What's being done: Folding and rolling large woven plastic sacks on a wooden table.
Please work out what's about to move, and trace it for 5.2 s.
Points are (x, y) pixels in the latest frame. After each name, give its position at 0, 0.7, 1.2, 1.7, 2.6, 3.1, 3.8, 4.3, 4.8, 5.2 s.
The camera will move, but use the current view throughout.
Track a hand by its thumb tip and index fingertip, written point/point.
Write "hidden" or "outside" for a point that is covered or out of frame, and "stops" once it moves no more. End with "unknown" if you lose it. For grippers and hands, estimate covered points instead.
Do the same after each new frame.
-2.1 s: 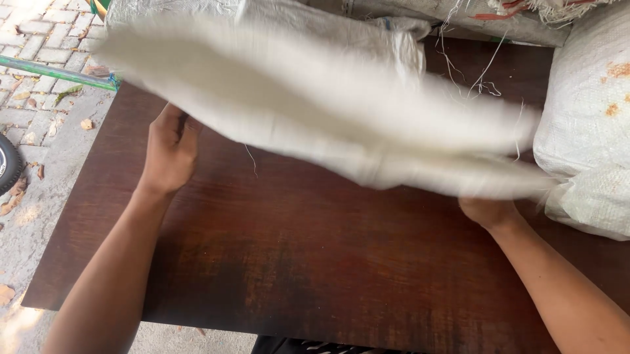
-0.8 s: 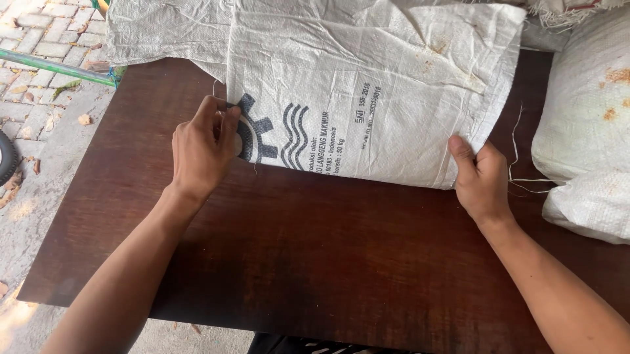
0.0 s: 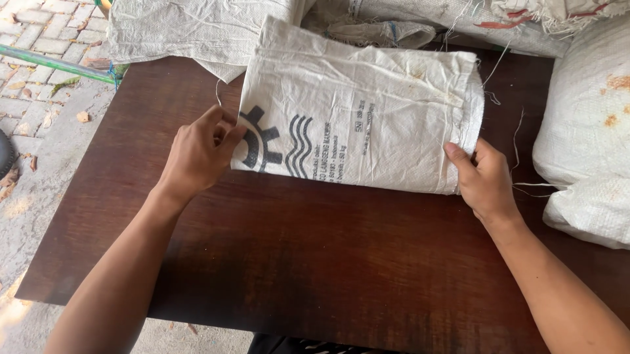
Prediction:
white woven sack with gear logo: (360, 114) (353, 119) (352, 120) (350, 124) (249, 73) (269, 67) (268, 72) (269, 77) (314, 113) (317, 117)
left hand: (246, 128)/(235, 126) (241, 144)/(233, 151) (243, 146)/(226, 104) (254, 124)/(226, 86) (154, 85)/(155, 80) (247, 132)/(243, 110) (224, 120)/(226, 107) (189, 96)/(226, 97) (267, 131)/(238, 95) (247, 123)/(242, 106)
right hand: (448, 147)/(442, 148) (442, 149)/(441, 154) (439, 146)/(469, 121) (437, 153)/(462, 121) (451, 143)/(472, 116) (427, 161)/(441, 128) (376, 183)/(379, 145) (369, 123)/(368, 116) (402, 194)/(407, 174) (429, 161)/(418, 134)

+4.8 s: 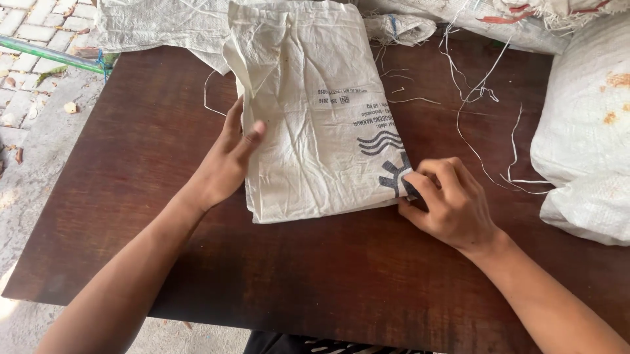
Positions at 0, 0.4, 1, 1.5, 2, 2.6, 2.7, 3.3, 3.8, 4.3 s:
left hand: (270, 129)/(239, 92) (249, 121)/(242, 103) (244, 115)/(254, 132) (256, 128)/(262, 132) (252, 122)/(253, 122) (269, 136)/(259, 114) (297, 184)/(299, 167) (302, 208)/(334, 181) (309, 201)/(341, 180) (296, 210)/(342, 198)
right hand: (403, 195)/(409, 176) (432, 163)/(422, 135) (386, 208)/(367, 174) (385, 207)/(366, 180) (380, 218)/(362, 182) (378, 218)/(364, 187) (379, 219)/(364, 188) (403, 201)/(384, 185) (406, 202)/(404, 168) (415, 201)/(405, 179)

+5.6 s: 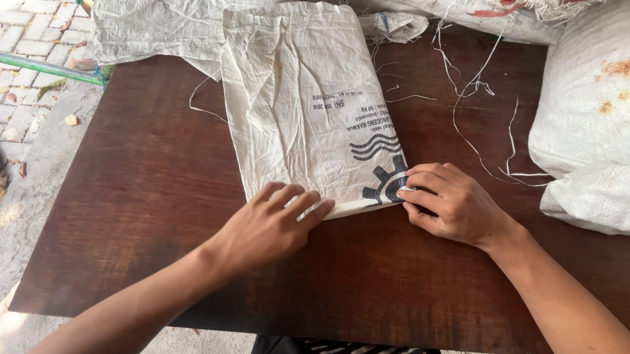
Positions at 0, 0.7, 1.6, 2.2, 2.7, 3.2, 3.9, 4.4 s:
left hand: (307, 233)/(335, 206) (302, 217)/(320, 185) (277, 198)/(279, 191) (264, 187)/(261, 188) (284, 207)/(280, 183) (273, 198)/(276, 191) (274, 174)/(268, 172) (279, 174)/(272, 163)
right hand: (405, 205)/(402, 195) (404, 196)/(400, 186) (402, 188)/(396, 176) (394, 182)/(395, 173) (382, 202)/(384, 184) (383, 193)/(381, 180) (387, 176)/(385, 174) (388, 171)/(391, 163)

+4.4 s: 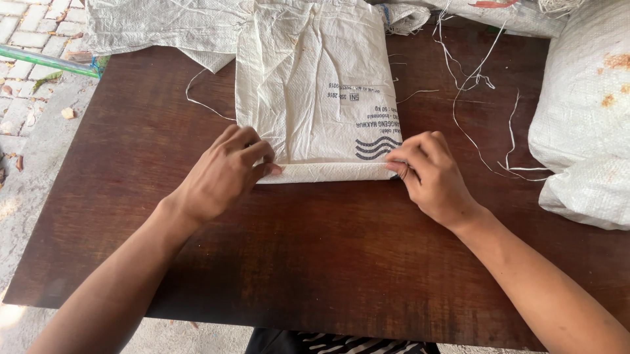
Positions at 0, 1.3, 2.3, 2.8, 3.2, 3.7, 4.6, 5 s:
left hand: (276, 168)/(269, 157) (268, 172)/(261, 167) (264, 175)/(256, 159) (262, 165)/(252, 153) (258, 149)/(238, 142) (262, 144)/(237, 136) (265, 152)/(258, 139) (265, 144)/(256, 142)
right hand: (387, 165)/(390, 157) (394, 170)/(387, 159) (393, 157)/(393, 150) (395, 165)/(391, 150) (400, 150)/(403, 144) (400, 147)/(404, 146) (397, 159)/(400, 142) (401, 154)/(401, 148)

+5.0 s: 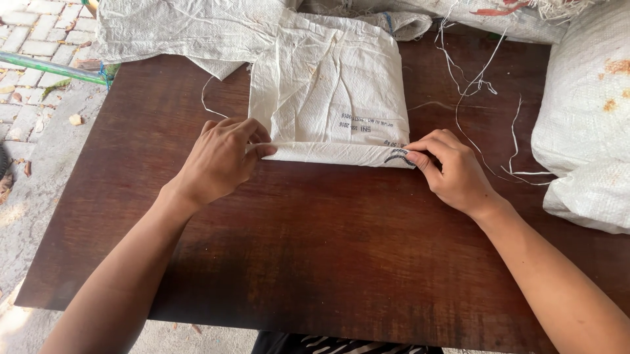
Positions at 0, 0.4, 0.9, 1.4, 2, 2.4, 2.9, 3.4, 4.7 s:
white woven sack with gear logo: (329, 95) (329, 91) (330, 93) (330, 97) (333, 97) (334, 98) (335, 100) (334, 103) (338, 114)
left hand: (272, 147)/(263, 144) (270, 135)/(253, 131) (274, 164)/(260, 137) (274, 136)/(255, 149) (274, 126)/(257, 125) (283, 162)/(267, 128) (271, 144)/(270, 139) (268, 139)/(264, 129) (287, 153)/(281, 132)
right hand: (406, 157)/(407, 151) (398, 175)/(407, 147) (402, 163)/(405, 147) (407, 151)/(409, 147) (398, 164)/(405, 140) (401, 160)/(406, 139) (404, 151)/(405, 138) (398, 164)/(409, 135) (408, 153)/(404, 141)

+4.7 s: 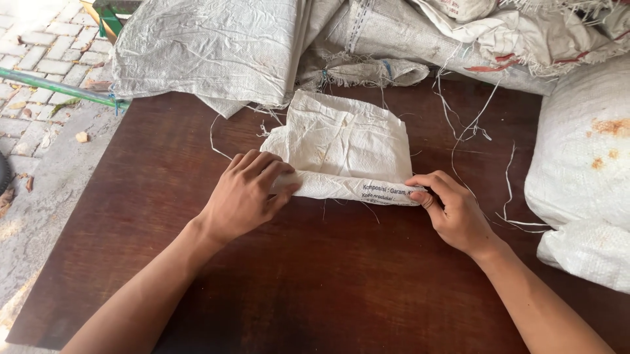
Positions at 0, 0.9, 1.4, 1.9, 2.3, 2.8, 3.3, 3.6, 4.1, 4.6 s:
white woven sack with gear logo: (343, 155) (342, 155) (343, 155) (341, 161) (340, 179) (346, 180) (345, 182) (345, 182) (346, 187) (346, 196)
left hand: (292, 191)/(288, 170) (299, 198)/(287, 167) (291, 192)/(288, 165) (284, 185)/(285, 168) (291, 177)/(273, 163) (295, 184)/(282, 161) (312, 209)/(305, 176) (315, 210)/(305, 175) (315, 216)/(303, 176) (312, 220)/(306, 172)
right hand: (410, 194)/(406, 182) (409, 197)/(404, 185) (413, 188)/(409, 178) (401, 208)/(407, 179) (409, 196)/(407, 179) (408, 198)/(402, 195) (389, 233)/(402, 193) (390, 225)/(400, 194) (392, 224)/(401, 197) (397, 213)/(393, 210)

